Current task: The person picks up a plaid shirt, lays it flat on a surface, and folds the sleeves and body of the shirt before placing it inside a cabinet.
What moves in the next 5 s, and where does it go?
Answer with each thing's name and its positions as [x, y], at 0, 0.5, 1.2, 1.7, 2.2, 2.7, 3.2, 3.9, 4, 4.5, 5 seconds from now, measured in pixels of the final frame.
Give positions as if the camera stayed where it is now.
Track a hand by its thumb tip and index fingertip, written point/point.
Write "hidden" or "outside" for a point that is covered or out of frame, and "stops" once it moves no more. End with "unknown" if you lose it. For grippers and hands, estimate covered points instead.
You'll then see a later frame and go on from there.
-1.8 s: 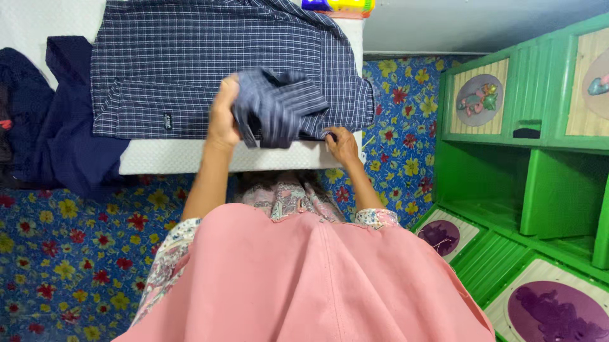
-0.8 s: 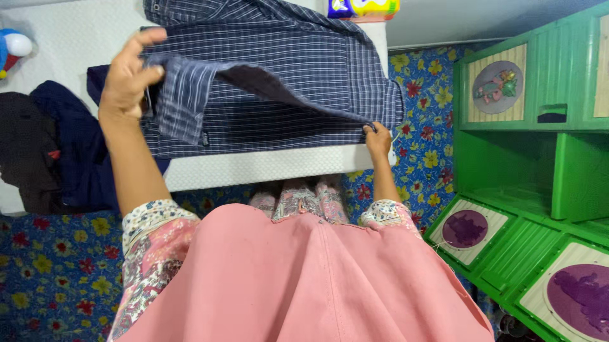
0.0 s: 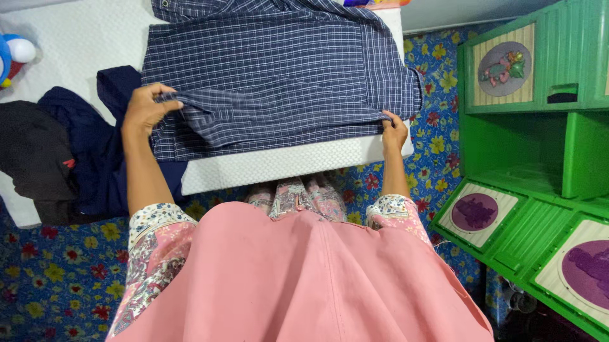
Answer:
left hand: [182, 108]/[177, 93] [171, 101]/[162, 89] [287, 116]/[281, 94] [194, 107]/[179, 90] [285, 85]/[279, 66] [243, 48]/[223, 30] [239, 53]/[226, 35] [278, 100]/[270, 80] [250, 104]/[239, 85] [277, 118]/[268, 98] [226, 137]/[216, 120]
right hand: [384, 122]/[385, 112] [385, 124]/[387, 115] [307, 125]/[315, 105] [356, 116]/[369, 101] [308, 87]/[311, 65] [341, 58]/[350, 35] [353, 49]/[359, 27] [321, 102]/[323, 78] [340, 103]/[348, 79] [315, 125]/[322, 102] [357, 133]/[369, 114]

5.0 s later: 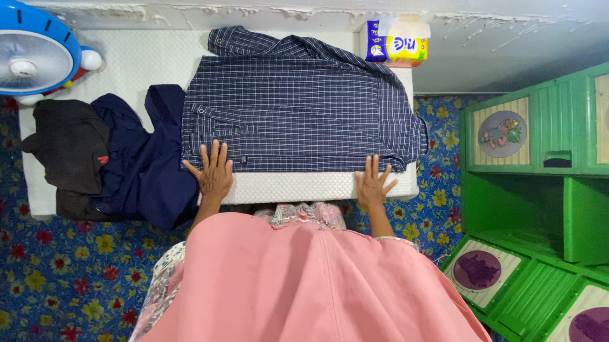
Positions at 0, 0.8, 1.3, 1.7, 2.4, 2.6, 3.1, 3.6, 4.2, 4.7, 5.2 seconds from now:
navy plaid shirt: [298, 114] [298, 114] [295, 118] [297, 127] [300, 128] [299, 131] [298, 135] [301, 126] stops
left hand: [233, 162]/[226, 146] [252, 119]/[245, 103] [226, 69]/[228, 55] [212, 84]/[215, 84] [219, 118]/[221, 115] [238, 110]/[235, 99] [231, 59]/[224, 62] [239, 36]/[236, 34] [220, 124]/[222, 110] [209, 123]/[203, 119] [300, 109]/[290, 89]
right hand: [355, 173]/[368, 157] [363, 135]/[371, 119] [384, 81]/[396, 69] [401, 87]/[400, 86] [396, 103]/[399, 97] [385, 107]/[395, 99] [379, 117]/[392, 106] [380, 118]/[391, 105] [391, 115]/[387, 108] [387, 111]/[390, 110] [316, 112]/[321, 93]

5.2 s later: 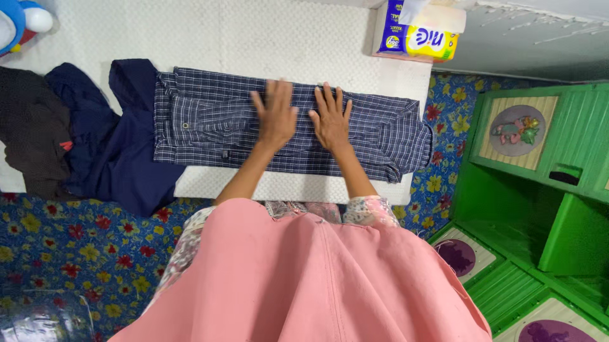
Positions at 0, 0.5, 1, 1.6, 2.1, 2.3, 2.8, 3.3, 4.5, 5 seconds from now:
navy plaid shirt: [290, 125] [290, 125] [290, 125] [294, 124] [291, 123] [291, 124] [290, 132] [290, 132] [290, 132] [291, 141]
left hand: [295, 106]/[285, 81] [210, 92]/[187, 74] [254, 119]/[246, 98] [198, 102]/[180, 97] [201, 99]/[186, 99] [199, 101]/[184, 98] [192, 107]/[176, 103] [288, 121]/[277, 94] [228, 146]/[220, 126] [312, 183]/[314, 164]
right hand: [313, 110]/[320, 88] [380, 114]/[397, 97] [317, 127]/[326, 105] [373, 121]/[403, 116] [355, 124]/[373, 112] [356, 122]/[370, 112] [358, 124]/[380, 108] [303, 126]/[314, 101] [383, 174]/[404, 163] [398, 191]/[404, 190]

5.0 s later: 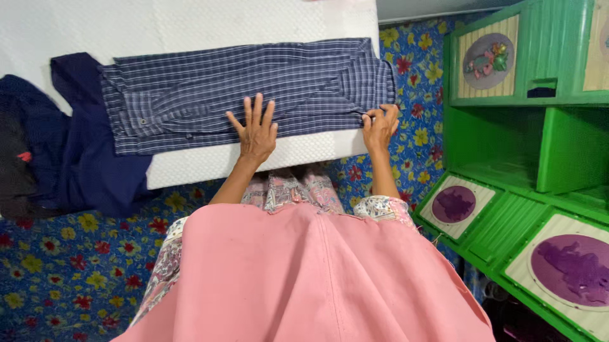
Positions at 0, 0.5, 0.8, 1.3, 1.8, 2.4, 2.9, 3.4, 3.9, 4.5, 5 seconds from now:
navy plaid shirt: [249, 95] [249, 98] [240, 98] [235, 97] [235, 97] [245, 95] [249, 94] [277, 93] [279, 94] [284, 100] [284, 100]
left hand: [275, 125]/[271, 104] [297, 135]/[294, 114] [290, 134]/[286, 113] [285, 131]/[282, 110] [170, 138]/[153, 134] [160, 137]/[151, 147] [150, 117]/[145, 122] [212, 117]/[189, 98] [268, 139]/[262, 120] [234, 123]/[211, 104] [218, 104]/[200, 86]
right hand: [364, 118]/[369, 115] [374, 116]/[376, 115] [368, 112]/[369, 111] [303, 109]/[300, 91] [245, 113]/[242, 91] [201, 132]/[187, 103] [198, 130]/[188, 103] [260, 78]/[247, 83] [273, 88]/[266, 89] [272, 111]/[267, 79] [236, 115]/[241, 85]

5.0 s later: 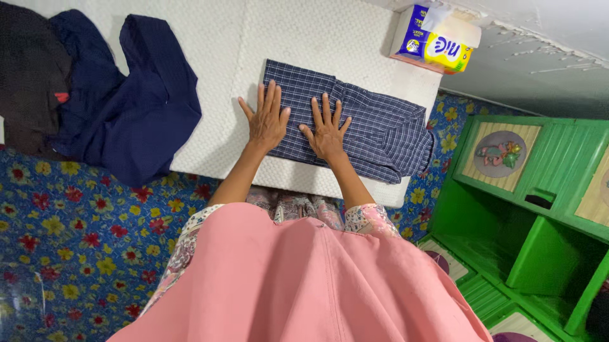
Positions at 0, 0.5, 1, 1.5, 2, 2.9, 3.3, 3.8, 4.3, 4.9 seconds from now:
navy plaid shirt: [341, 123] [341, 123] [341, 123] [341, 123] [334, 130] [320, 119] [312, 110] [313, 112] [277, 110] [276, 107]
left hand: [288, 109]/[277, 86] [281, 104]/[270, 78] [283, 127]/[272, 102] [323, 145]/[315, 122] [375, 200]/[380, 170] [322, 155]/[323, 147] [314, 159]/[310, 158] [293, 133]/[287, 128] [244, 96]/[232, 88] [237, 93]/[229, 96]
right hand: [299, 125]/[313, 99] [300, 125]/[315, 99] [307, 128]/[320, 103] [393, 154]/[410, 136] [417, 163]/[436, 154] [322, 143]/[317, 130] [349, 92]/[361, 66] [342, 101]/[354, 90] [315, 118]/[321, 113] [316, 94]/[315, 91]

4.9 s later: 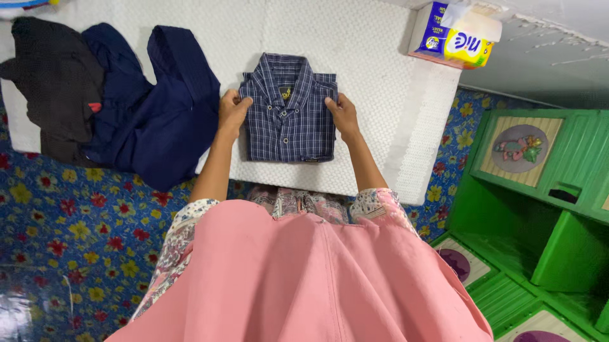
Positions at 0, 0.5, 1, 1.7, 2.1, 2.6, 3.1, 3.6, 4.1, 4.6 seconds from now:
navy plaid shirt: [289, 111] [294, 116] [298, 113] [302, 117] [309, 115] [310, 115] [307, 117] [301, 113] [292, 118] [292, 118]
left hand: [251, 99]/[244, 102] [309, 105]/[312, 101] [337, 90]/[333, 86] [347, 125]/[346, 100] [333, 173]/[336, 154] [270, 139]/[258, 136] [261, 129]/[259, 134] [259, 124]/[257, 127] [295, 141]/[281, 117] [275, 104]/[259, 80]
right hand: [329, 98]/[328, 95] [335, 142]/[337, 140] [334, 146]/[334, 147] [343, 149]/[345, 153] [349, 146]/[351, 147] [345, 147]/[347, 143] [345, 145]/[346, 145] [343, 142]/[342, 145] [307, 141]/[319, 119] [300, 107]/[312, 83]

